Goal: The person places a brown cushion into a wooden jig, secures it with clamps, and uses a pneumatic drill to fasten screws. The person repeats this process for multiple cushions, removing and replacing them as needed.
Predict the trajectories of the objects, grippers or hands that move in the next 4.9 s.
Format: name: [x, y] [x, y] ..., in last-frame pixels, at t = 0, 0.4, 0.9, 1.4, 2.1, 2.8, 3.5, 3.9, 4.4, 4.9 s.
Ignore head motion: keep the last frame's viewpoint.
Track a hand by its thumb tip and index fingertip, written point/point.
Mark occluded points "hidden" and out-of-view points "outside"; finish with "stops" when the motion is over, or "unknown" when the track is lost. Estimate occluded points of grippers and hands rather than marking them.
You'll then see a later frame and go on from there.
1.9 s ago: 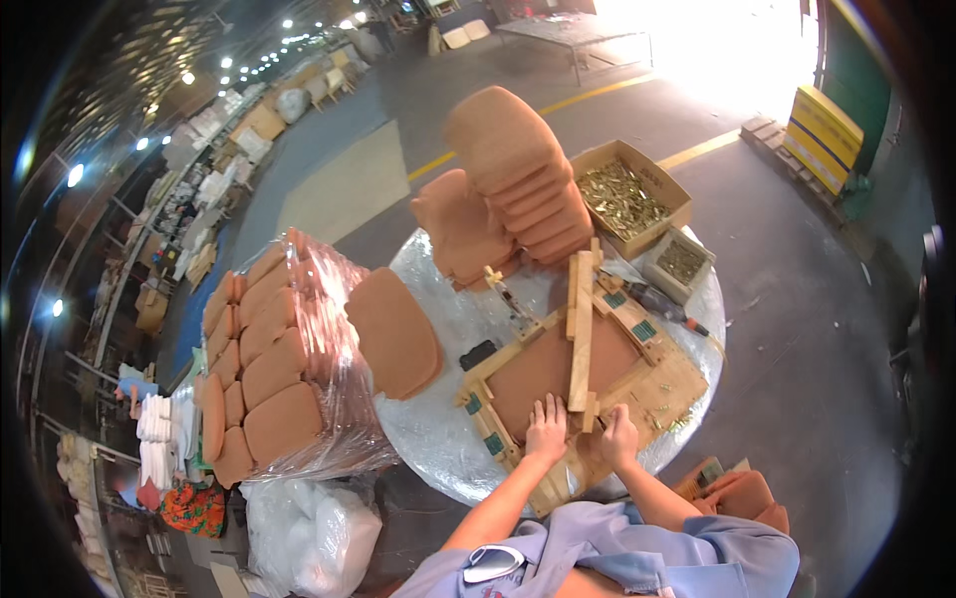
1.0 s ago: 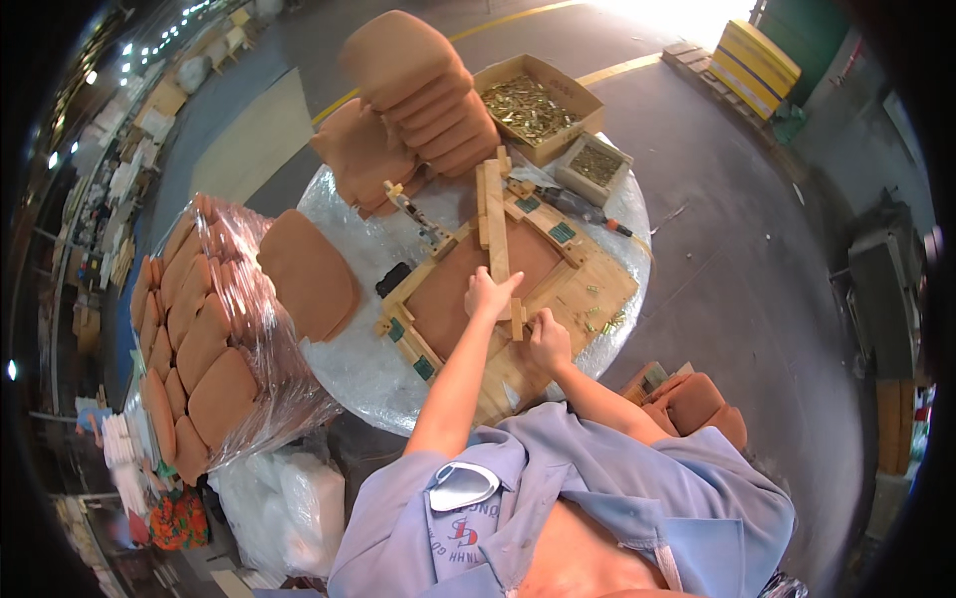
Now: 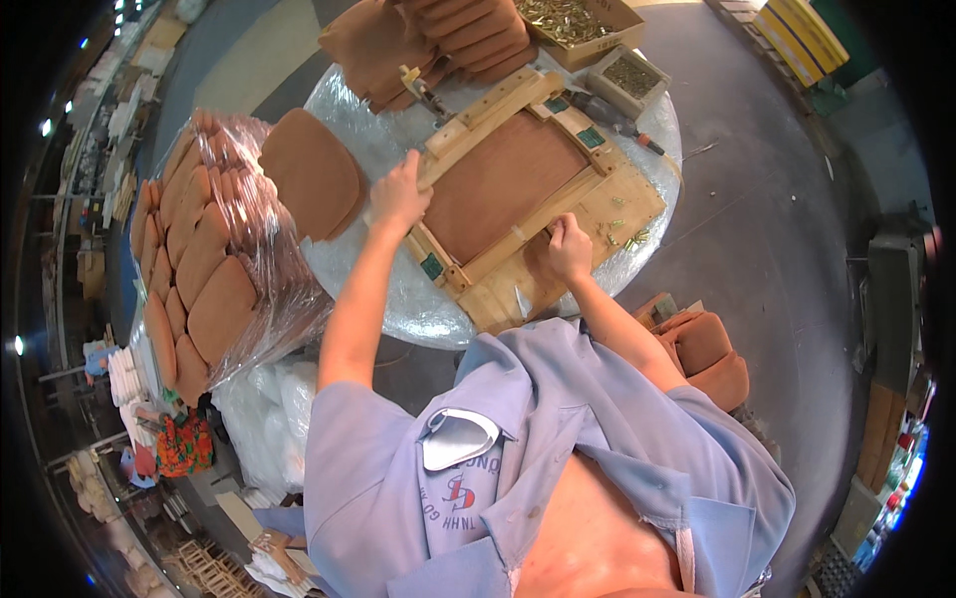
long wooden clamping bar: [472, 132] [481, 151] [488, 132] [485, 140] [481, 148] [477, 144] [474, 149] [477, 149] [478, 153] [470, 161]
yellow-handled toggle clamp: [427, 99] [427, 99] [427, 99] [427, 99] [427, 99] [427, 99] [427, 99] [427, 99] [446, 107] [440, 112]
left hand: [428, 188]/[414, 160] [450, 194]/[425, 173] [467, 167]/[447, 153] [476, 173]/[453, 157] [480, 174]/[460, 159] [486, 162]/[467, 155] [485, 166]/[468, 155] [489, 165]/[469, 157] [495, 165]/[476, 159] [491, 169]/[472, 165]
right hand: [558, 223]/[558, 223] [560, 223]/[559, 223] [558, 225]/[557, 225] [557, 227]/[556, 227] [560, 232]/[559, 231] [566, 222]/[565, 222] [564, 225]/[564, 226] [522, 166]/[533, 162] [404, 73]/[418, 72] [395, 84]/[410, 79]

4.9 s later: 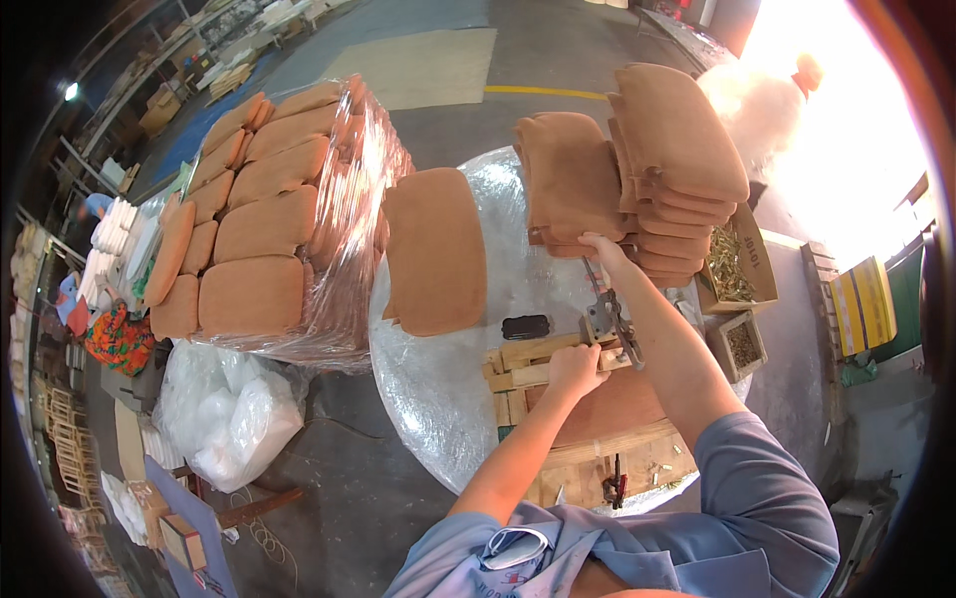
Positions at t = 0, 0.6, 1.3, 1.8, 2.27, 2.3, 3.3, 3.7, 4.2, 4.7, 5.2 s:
long wooden clamping bar: [600, 363] [601, 361] [602, 362] [603, 357] [603, 357] [603, 357] [597, 379] [636, 363] [597, 364] [566, 359] [582, 372]
yellow-handled toggle clamp: [603, 299] [605, 303] [608, 312] [597, 304] [612, 299] [612, 300] [612, 301] [588, 330] [560, 324] stops
left hand: [608, 376]/[592, 359] [609, 377]/[594, 361] [608, 379]/[591, 364] [615, 238]/[609, 247] [612, 238]/[594, 248] [611, 237]/[593, 248] [571, 398]/[555, 375] [560, 389]/[541, 369] [546, 387]/[535, 366] [522, 381]/[514, 357] [541, 387]/[530, 367]
right hand: [581, 239]/[587, 235] [580, 255]/[581, 259] [581, 257]/[582, 258] [581, 239]/[574, 249] [578, 240]/[571, 255] [579, 240]/[572, 255] [578, 247]/[585, 247] [565, 255]/[575, 247] [557, 255]/[566, 244] [556, 237]/[555, 236] [545, 243]/[544, 242]

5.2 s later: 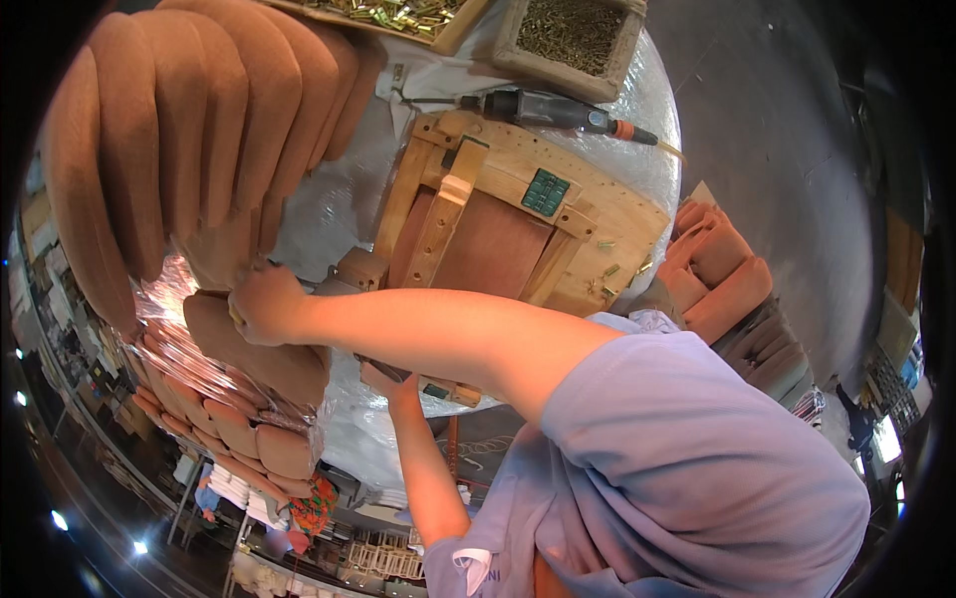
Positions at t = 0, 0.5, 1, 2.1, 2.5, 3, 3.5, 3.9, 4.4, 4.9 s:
long wooden clamping bar: [420, 272] [422, 262] [403, 317] [399, 308] stops
yellow-handled toggle clamp: [331, 337] [330, 338] [346, 304] [350, 284] [349, 275] [339, 319] stops
left hand: [409, 332]/[384, 326] [411, 322]/[392, 320] [431, 316]/[396, 307] [260, 240]/[270, 232] [263, 255]/[277, 241] [492, 404]/[494, 397] [496, 361]/[488, 351] [569, 356]/[538, 346] [556, 339]/[534, 332] [596, 252]/[589, 247]
right hand: [243, 327]/[244, 315] [251, 315]/[271, 262] [255, 295]/[273, 275] [271, 261]/[289, 246] [273, 264]/[280, 231] [659, 223]/[653, 208] [632, 302]/[628, 281] [641, 258]/[635, 240] [591, 218]/[591, 205] [682, 226]/[684, 221]

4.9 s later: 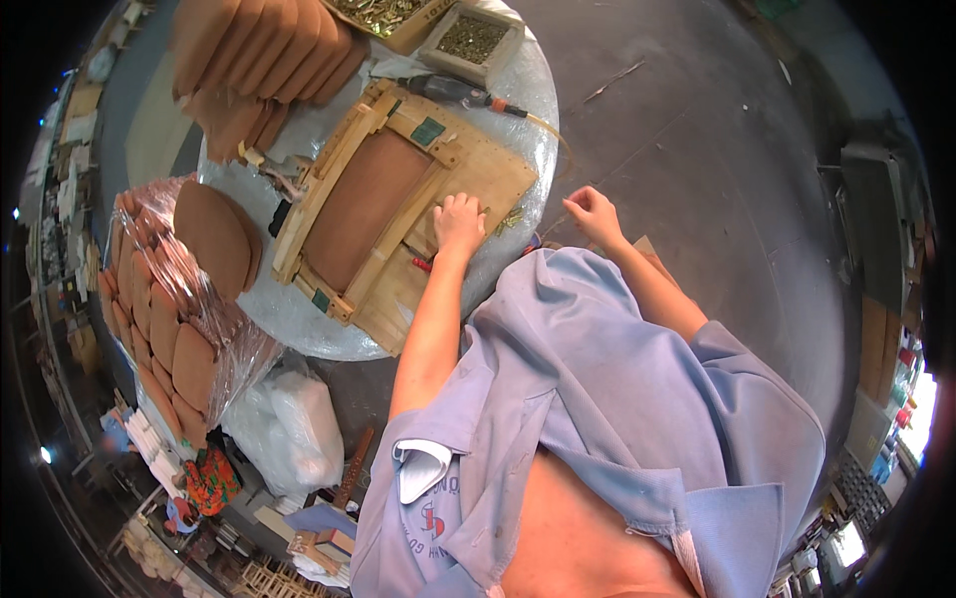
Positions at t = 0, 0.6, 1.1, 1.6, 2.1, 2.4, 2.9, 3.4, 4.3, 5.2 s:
pneumatic drill with air hose: [453, 93] [453, 93] [453, 93] [453, 93] [451, 87] [452, 90] [451, 77] [455, 80] [481, 224] [461, 288]
small brass bracket: [568, 202] [426, 143] [395, 132] [397, 131] hidden hidden hidden hidden hidden hidden
small brass bracket: hidden [377, 251] [316, 270] [311, 266] [312, 267] hidden hidden hidden hidden hidden
left hand: [484, 217]/[478, 210] [375, 256]/[378, 268] [325, 267]/[326, 272] [319, 263]/[313, 273] [317, 263]/[320, 274] [332, 262]/[329, 265] [432, 343]/[434, 344] [432, 278]/[433, 274] [510, 244]/[488, 201] [495, 308]/[470, 255]
right hand: [565, 203]/[571, 204] [428, 143]/[436, 138] [405, 135]/[409, 128] [405, 139]/[408, 131] [467, 96]/[459, 66] [462, 110]/[451, 75] [456, 92]/[457, 69] [462, 100]/[453, 64] [491, 236]/[490, 193] [478, 302]/[486, 268]

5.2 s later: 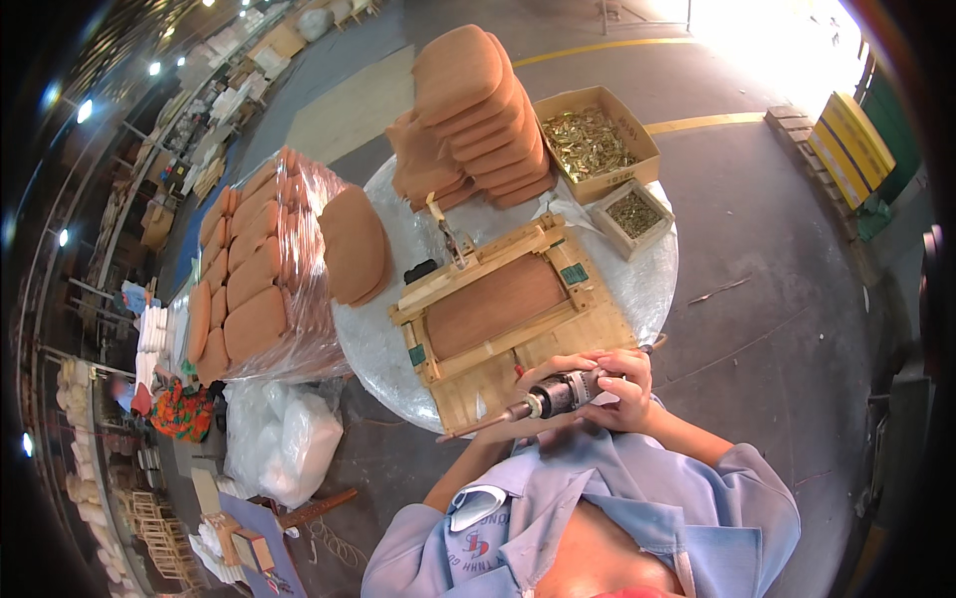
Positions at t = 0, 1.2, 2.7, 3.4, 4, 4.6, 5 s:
pneumatic drill with air hose: [568, 392] [589, 332] [619, 336] [630, 358] [667, 349] [622, 332] [616, 332]
left hand: [586, 415]/[590, 368] [583, 354]/[592, 323] [550, 377]/[555, 386] [546, 344]/[545, 369] [502, 339]/[511, 362] [496, 354]/[514, 349] [508, 363]/[515, 366]
right hand: [572, 409]/[599, 380] [610, 346]/[595, 274] [595, 337]/[607, 314] [605, 359]/[618, 334] [655, 339]/[667, 319] [602, 330]/[613, 311] [594, 332]/[605, 313]

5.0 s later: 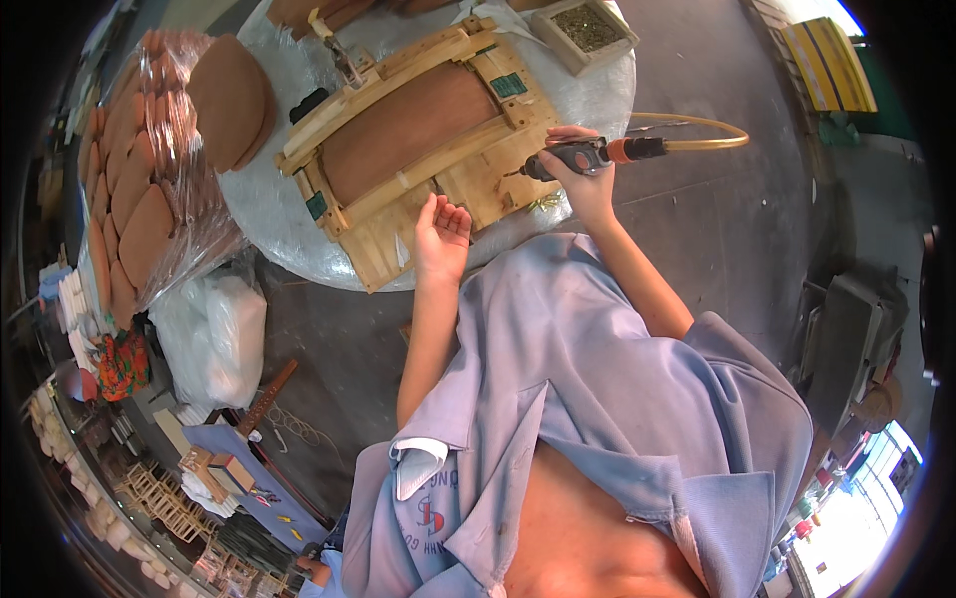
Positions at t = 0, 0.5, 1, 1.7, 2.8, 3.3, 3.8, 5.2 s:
pneumatic drill with air hose: [572, 158] [583, 158] [591, 163] [592, 172] [595, 172] [591, 159] [592, 156] [571, 37]
small brass screw: hidden hidden [466, 179] [474, 186] [474, 184] [471, 175] [475, 169] [483, 48]
left hand: [429, 197]/[439, 200] [448, 195]/[464, 196] [456, 176]/[470, 181] [460, 183]/[463, 183] [462, 181]/[467, 180] [456, 177]/[462, 176] [453, 168]/[462, 168] [463, 100]/[467, 81]
right hand: [542, 156]/[556, 134] [552, 150]/[570, 129] [563, 156]/[581, 133] [570, 164]/[586, 141] [575, 162]/[588, 138] [574, 148]/[585, 127] [578, 145]/[592, 126] [536, 31]/[555, 11]

